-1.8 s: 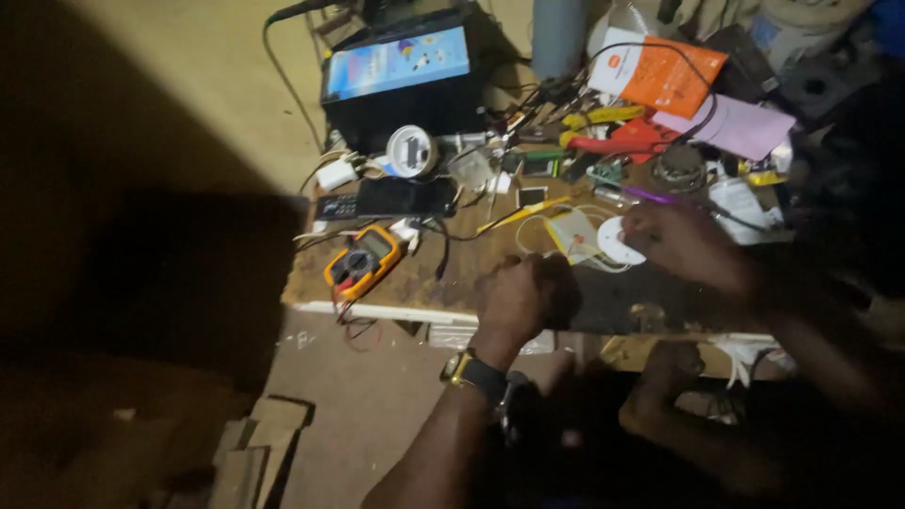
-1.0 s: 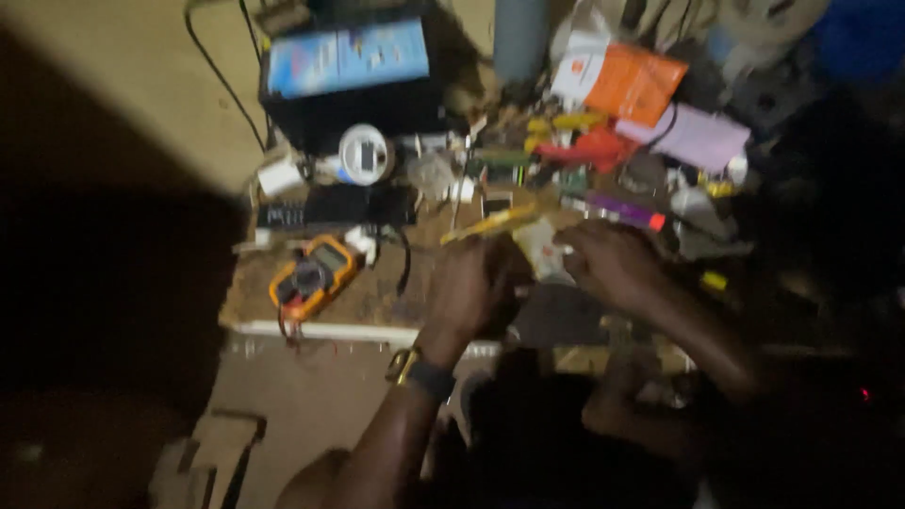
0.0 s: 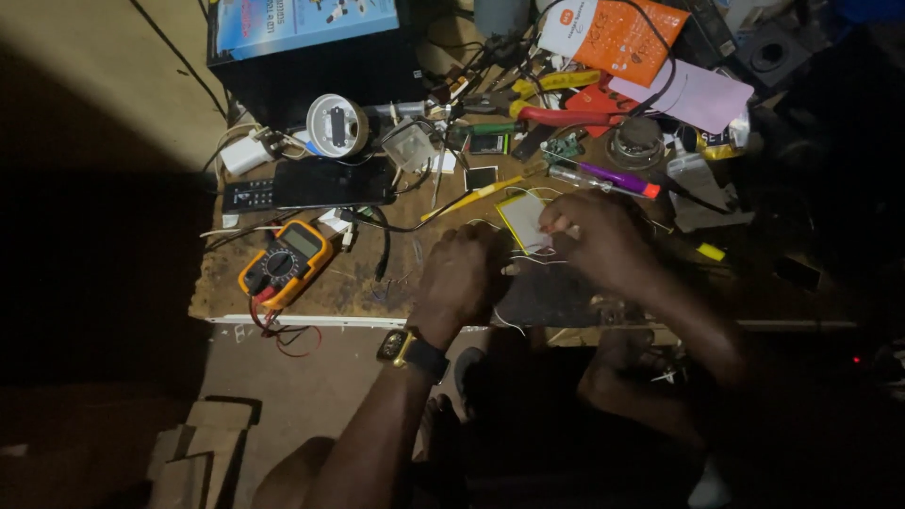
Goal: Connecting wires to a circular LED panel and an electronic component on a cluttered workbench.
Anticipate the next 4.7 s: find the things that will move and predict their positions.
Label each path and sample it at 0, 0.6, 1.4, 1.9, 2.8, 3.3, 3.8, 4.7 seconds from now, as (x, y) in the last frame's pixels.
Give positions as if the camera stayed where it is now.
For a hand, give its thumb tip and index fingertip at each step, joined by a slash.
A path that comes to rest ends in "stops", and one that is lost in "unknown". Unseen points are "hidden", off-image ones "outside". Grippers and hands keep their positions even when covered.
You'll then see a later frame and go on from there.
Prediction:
white circular LED panel with short leads: hidden (606, 216) (690, 223) (655, 243) (622, 262) (618, 266) (582, 296) (592, 295)
thin white wire with small connector: (506, 269) (507, 269) (507, 269) (507, 269) (507, 269) (517, 270) (551, 277) (550, 268)
left hand: (496, 266)/(498, 241) (465, 256)/(465, 251) (458, 263)/(463, 213) (465, 239)/(466, 212) (487, 227)/(475, 204) (517, 237)/(506, 234) (551, 208)/(559, 262) (600, 259)/(602, 260)
right hand: (553, 240)/(546, 228) (632, 198)/(617, 175) (708, 161)/(713, 146) (674, 180)/(676, 180) (666, 203)/(639, 186) (648, 204)/(625, 193) (623, 229)/(606, 204) (578, 246)/(570, 236)

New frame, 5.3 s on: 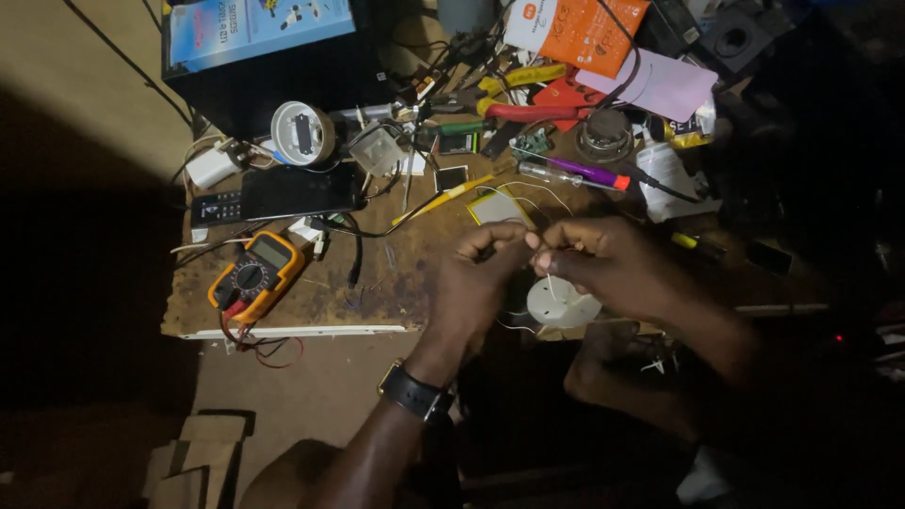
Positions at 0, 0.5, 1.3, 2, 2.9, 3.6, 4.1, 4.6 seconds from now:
white circular LED panel with short leads: (563, 301) (559, 295) (558, 293) (586, 303) (595, 301) (597, 297) (582, 296) (607, 293)
thin white wire with small connector: (506, 290) (502, 285) (492, 282) (512, 285) (508, 278) (505, 276) (510, 275) (482, 270)
left hand: (535, 238)/(532, 229) (517, 230)/(519, 234) (505, 219)/(504, 209) (536, 236)/(538, 228) (522, 241)/(531, 230) (531, 252)/(525, 235) (531, 235)/(538, 230) (455, 233)/(465, 190)
right hand: (544, 261)/(535, 266) (535, 250)/(531, 262) (538, 259)/(538, 262) (536, 250)/(537, 231) (560, 252)/(546, 263) (582, 258)/(572, 263) (561, 255)/(555, 269) (586, 235)/(587, 233)

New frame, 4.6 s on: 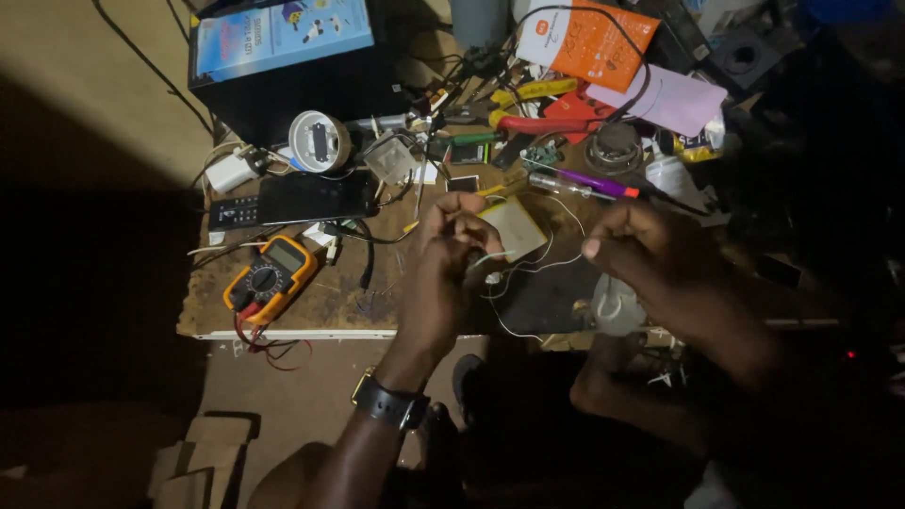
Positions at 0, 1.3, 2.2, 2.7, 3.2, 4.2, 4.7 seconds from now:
white circular LED panel with short leads: (617, 304) (598, 313) (596, 306) (594, 308) (593, 312) (600, 290) (593, 303)
thin white wire with small connector: (493, 279) (534, 290) (537, 294) (537, 294) (536, 295) (498, 277) (494, 278)
left hand: (468, 242)/(479, 200) (524, 255)/(525, 257) (528, 250)/(527, 244) (530, 250)/(528, 245) (531, 250)/(529, 247) (480, 239)/(479, 240) (465, 228)/(465, 233)
right hand: (597, 247)/(598, 245) (572, 245)/(573, 257) (561, 256)/(562, 247) (556, 264)/(561, 257) (556, 269)/(558, 264) (631, 278)/(607, 223) (608, 249)/(589, 233)

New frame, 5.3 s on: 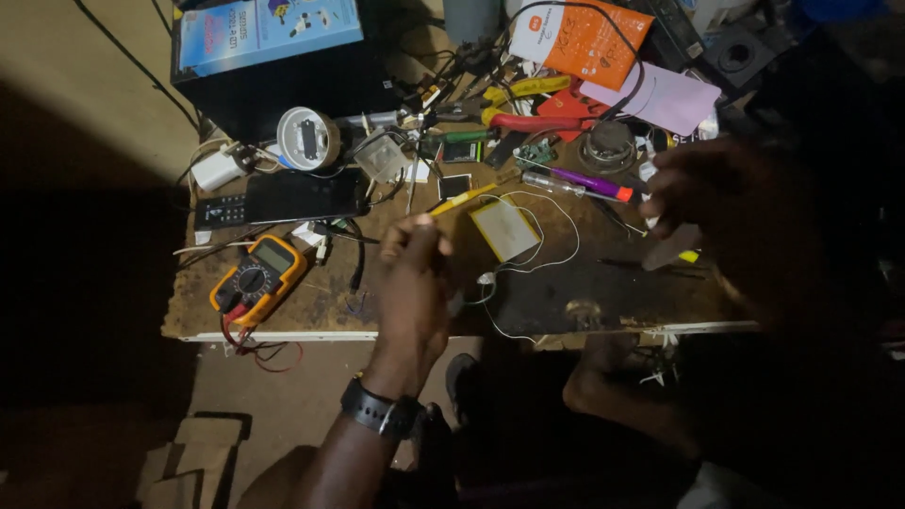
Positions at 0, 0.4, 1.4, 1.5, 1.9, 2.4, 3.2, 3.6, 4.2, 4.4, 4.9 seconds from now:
white circular LED panel with short leads: (670, 249) (595, 299) (566, 316) (568, 318) (569, 318) (562, 315) (562, 323) (560, 327) (555, 325) stops
thin white wire with small connector: (486, 279) (514, 296) (534, 295) (532, 296) (535, 297) (531, 305) (536, 315) (531, 317) (523, 309) (528, 321) (534, 306)
left hand: (427, 217)/(431, 230) (528, 257)/(533, 253) (541, 269)/(543, 262) (541, 267)/(544, 262) (539, 268)/(542, 266) (537, 270)/(539, 273) (539, 271)/(540, 283) (541, 271)/(541, 282) (504, 266)/(523, 253) (531, 288)/(547, 280) (533, 286)/(540, 284)
right hand: (654, 179)/(654, 166) (575, 253)/(579, 251) (560, 276)/(558, 276) (562, 278)/(560, 275) (562, 279)/(552, 272) (563, 281)/(554, 279) (552, 291)/(547, 281) (546, 287)/(544, 290) (546, 292)/(545, 291) (544, 294)/(549, 304) (556, 292)/(560, 287)

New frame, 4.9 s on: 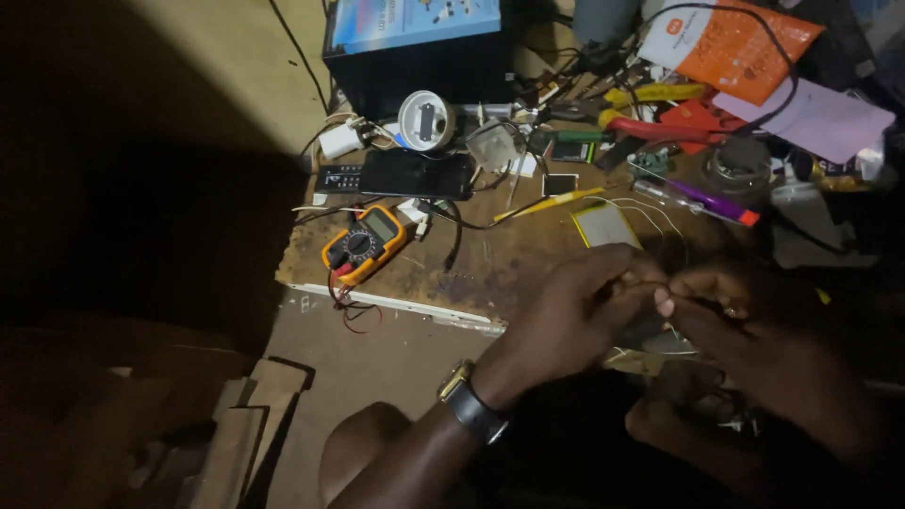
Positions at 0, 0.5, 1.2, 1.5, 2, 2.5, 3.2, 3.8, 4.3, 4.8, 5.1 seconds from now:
white circular LED panel with short leads: (660, 338) (661, 331) (661, 333) (654, 333) (648, 330) (641, 338) (635, 323) (595, 301) (610, 312) hidden hidden
thin white wire with small connector: (649, 312) (654, 301) (629, 320) (625, 325) (624, 322) (611, 326) (612, 305) (574, 295) (582, 289) (601, 290) (611, 292)
left hand: (656, 290)/(664, 289) (650, 283)/(648, 291) (656, 281)/(659, 284) (642, 287)/(643, 288) (636, 284)/(630, 293) (633, 287)/(618, 297) (608, 265)/(608, 263) (569, 234)/(566, 241) (583, 237)/(572, 244) (565, 237)/(590, 233) (588, 247)/(605, 230)
right hand: (666, 304)/(669, 300) (663, 298)/(664, 289) (658, 295)/(655, 286) (651, 299)/(642, 287) (641, 296)/(636, 294) (642, 305)/(637, 296) (627, 275)/(615, 265) (566, 260)/(565, 257) (579, 255)/(577, 263) (599, 253)/(590, 263) (596, 262)/(582, 266)

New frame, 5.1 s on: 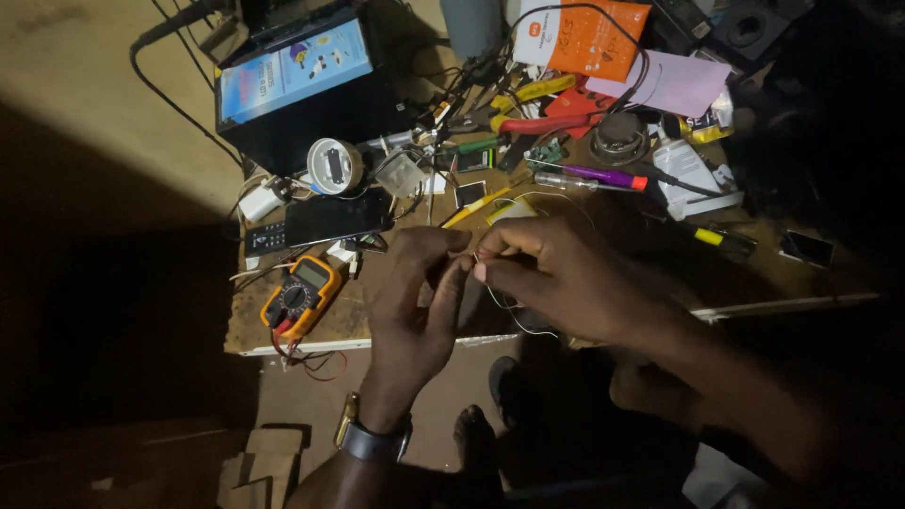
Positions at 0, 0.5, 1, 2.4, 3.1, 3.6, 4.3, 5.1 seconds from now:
thin white wire with small connector: (495, 293) (506, 311) (494, 301) (489, 295) (488, 288) stops
left hand: (462, 258)/(469, 240) (472, 255)/(470, 250) (478, 256)/(479, 250) (490, 259)/(479, 270) (435, 247)/(435, 253) (457, 256)/(472, 245) (431, 243)/(449, 247) (451, 264)/(455, 251)
right hand: (479, 268)/(469, 274) (481, 267)/(484, 270) (484, 266)/(482, 269) (489, 274)/(489, 258) (486, 262)/(486, 262) (484, 266)/(488, 269) (487, 261)/(484, 267) (494, 261)/(491, 256)

